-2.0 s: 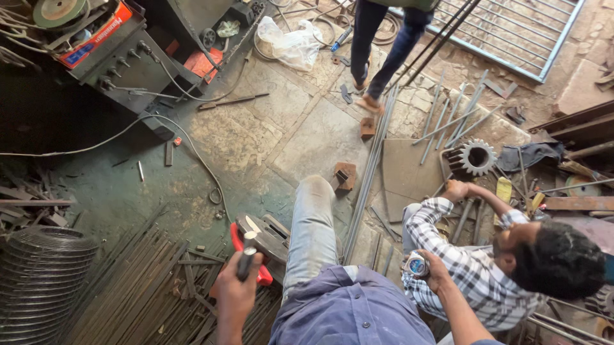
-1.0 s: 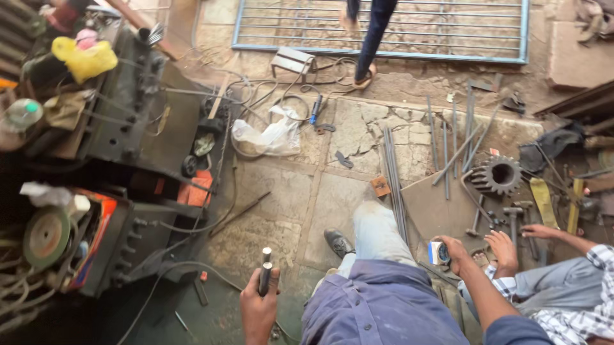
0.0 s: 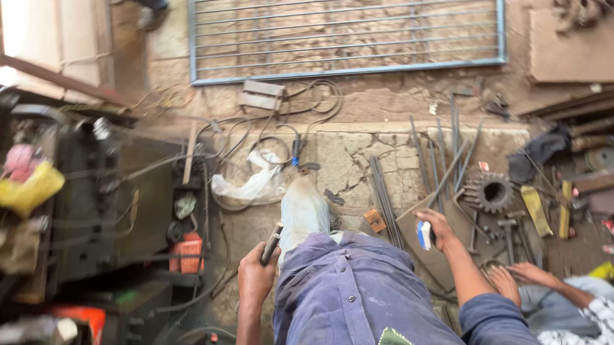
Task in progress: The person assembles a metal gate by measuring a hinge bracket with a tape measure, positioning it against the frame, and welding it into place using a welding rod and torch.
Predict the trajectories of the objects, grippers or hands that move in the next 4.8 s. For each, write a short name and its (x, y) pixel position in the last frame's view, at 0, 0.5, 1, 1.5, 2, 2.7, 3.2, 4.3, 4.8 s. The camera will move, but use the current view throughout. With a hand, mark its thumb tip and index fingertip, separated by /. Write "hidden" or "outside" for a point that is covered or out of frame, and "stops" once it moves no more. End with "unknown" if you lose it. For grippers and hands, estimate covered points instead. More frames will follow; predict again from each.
blue and white tape measure: (424, 235) (437, 182) (454, 146) (487, 71) outside outside outside outside (276, 59)
short steel rod: (270, 250) (288, 119) (323, 39) (326, 56) (316, 49) outside outside hidden hidden
short steel rod: (276, 235) (285, 148) (318, 86) hidden hidden hidden hidden hidden hidden
left hand: (279, 248)/(272, 250) (309, 110)/(302, 112) (342, 30)/(336, 32) (340, 46)/(337, 46) (318, 39)/(312, 44) outside outside outside outside/(377, 13)
right hand: (416, 211)/(412, 210) (424, 167)/(422, 165) (444, 133)/(440, 134) (476, 64)/(470, 65) outside outside outside outside (271, 74)/(269, 81)

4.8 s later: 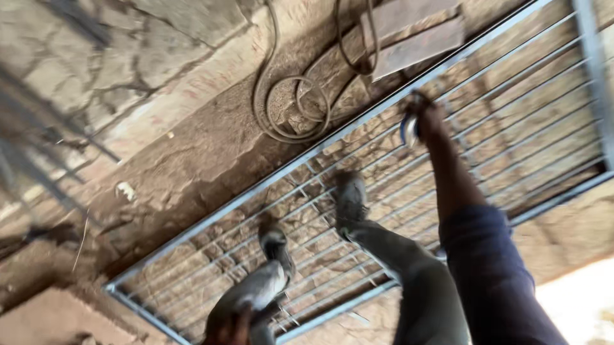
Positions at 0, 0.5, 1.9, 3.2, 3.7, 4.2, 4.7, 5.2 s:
blue and white tape measure: (410, 129) (425, 67) hidden (301, 112) stops
short steel rod: hidden (239, 197) (249, 159) (266, 149) stops
left hand: (244, 326)/(244, 297) (235, 203)/(237, 182) (256, 157)/(259, 154) (219, 65)/(191, 38) (205, 57)/(175, 7) stops
right hand: (408, 97)/(409, 84) (434, 42)/(428, 45) (383, 167)/(386, 161) (299, 100)/(280, 90) outside outside outside (187, 12)/(188, 2)

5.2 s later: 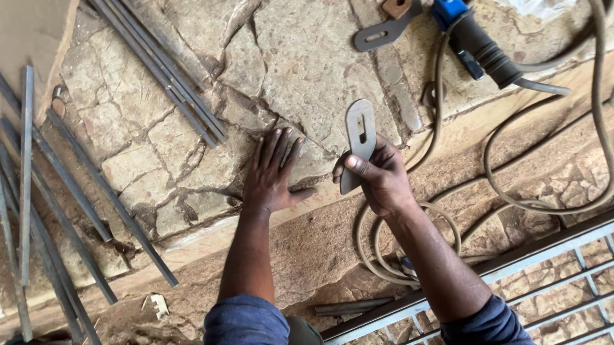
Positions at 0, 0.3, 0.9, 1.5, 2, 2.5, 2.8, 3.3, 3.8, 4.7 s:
slotted metal plate: (359, 144) (370, 172) (302, 114) stops
slotted metal plate: (387, 31) (387, 31) (387, 31) (388, 60) (350, 145) (307, 111) (294, 107) (308, 126) stops
small metal tab with hole: (431, 95) (431, 95) (431, 95) (431, 95) (431, 95) (431, 95) (431, 95) (431, 95) (418, 100) (377, 36)
small rusty metal tab with hole: (396, 7) (396, 7) (396, 7) (396, 7) (396, 7) (396, 7) (396, 7) (396, 7) (396, 7) (375, 37)
left hand: (314, 195)/(297, 137) (314, 194)/(296, 137) (314, 198)/(290, 136) (317, 195)/(295, 135) (314, 195)/(292, 135) stops
right hand: (348, 159)/(348, 145) (377, 146)/(374, 172) (376, 46)/(377, 31) (396, 43)/(384, 30) (352, 148)/(350, 108) (301, 123)/(321, 82) (299, 129)/(302, 84) (432, 118)/(457, 100) (422, 105)/(433, 101) (379, 45)/(397, 33)

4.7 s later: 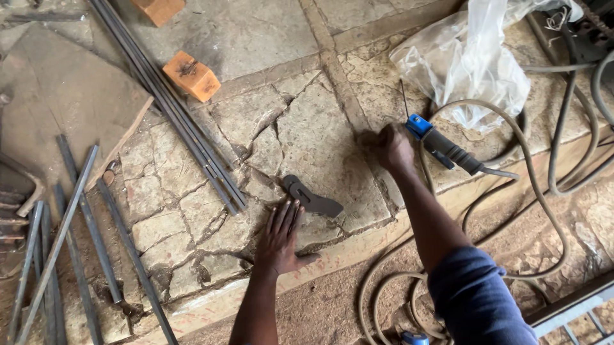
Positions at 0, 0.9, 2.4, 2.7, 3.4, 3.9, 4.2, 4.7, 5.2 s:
slotted metal plate: (295, 186) (295, 186) (293, 225) (295, 236) outside outside outside outside outside
slotted metal plate: (315, 201) (315, 201) (297, 221) (298, 235) outside outside outside outside outside
small metal tab with hole: (367, 139) (357, 186) (357, 186) (357, 186) (357, 186) hidden hidden hidden hidden
small rusty metal tab with hole: (366, 140) (357, 187) (357, 187) (357, 187) (357, 187) hidden hidden hidden hidden
blue and black welding electrode holder: (443, 145) (443, 145) outside outside outside outside outside outside outside
left hand: (318, 262)/(298, 207) (316, 261)/(295, 207) (297, 239)/(277, 223) (304, 251)/(280, 249) outside outside outside outside outside
right hand: (369, 145)/(382, 138) (379, 172)/(379, 158) outside outside outside outside outside outside outside

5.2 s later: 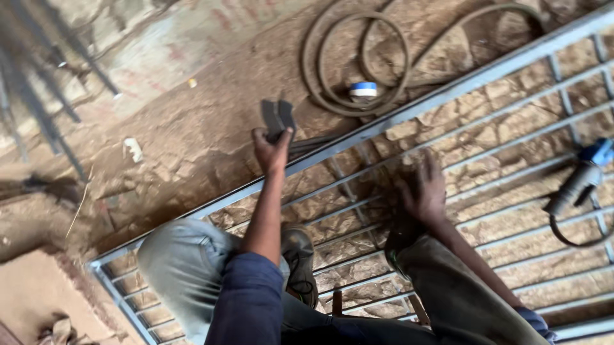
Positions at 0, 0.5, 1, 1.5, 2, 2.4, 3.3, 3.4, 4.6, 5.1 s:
blue and white tape measure: (363, 91) (363, 91) (365, 91) (400, 190) (394, 192) (395, 191) (392, 196) (391, 193) (474, 214) (446, 242)
short steel rod: (312, 142) (312, 142) (312, 142) (320, 138) (314, 131) (361, 130) (357, 135) (357, 135) (357, 135) hidden
slotted metal plate: (286, 120) (277, 119) (277, 111) (264, 116) (264, 116) (264, 116) (269, 118) (269, 116) (313, 241) (394, 238)
left hand: (291, 130)/(269, 131) (282, 133)/(253, 114) (282, 142)/(274, 121) (309, 138)/(315, 130) (307, 134)/(311, 122) (350, 136)/(350, 121) (255, 133)/(258, 111) (255, 128)/(255, 111) (309, 238)/(320, 221) (406, 239)/(405, 216)
right hand: (399, 182)/(418, 152) (367, 118)/(354, 91) (374, 107)/(357, 100) (395, 201)/(403, 180) (385, 201)/(391, 182) (386, 198)/(393, 180) (385, 201)/(390, 183) (385, 200)/(390, 182) (499, 233)/(465, 220) (433, 277)/(426, 246)

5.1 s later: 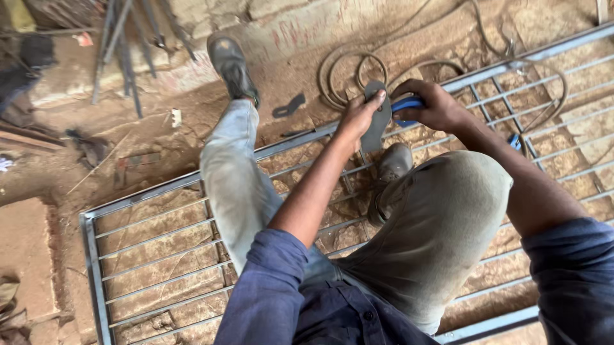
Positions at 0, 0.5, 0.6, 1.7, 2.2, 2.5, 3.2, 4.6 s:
blue and white tape measure: (407, 109) (386, 79) (393, 77) (394, 107) (392, 106) (394, 105) (392, 105) (439, 101)
slotted metal plate: (375, 117) (355, 90) (342, 77) (343, 96) (350, 101) (351, 100) (348, 104) (352, 116)
left hand: (383, 93)/(382, 102) (356, 68)/(362, 81) (342, 51)/(348, 67) (347, 93)/(343, 95) (353, 98)/(350, 100) (355, 97)/(352, 99) (352, 103)/(348, 104) (355, 116)/(352, 117)
right hand: (399, 116)/(394, 97) (380, 88)/(374, 63) (386, 82)/(382, 64) (397, 111)/(385, 110) (398, 111)/(384, 110) (398, 110)/(383, 108) (399, 109)/(382, 107) (437, 108)/(428, 104)

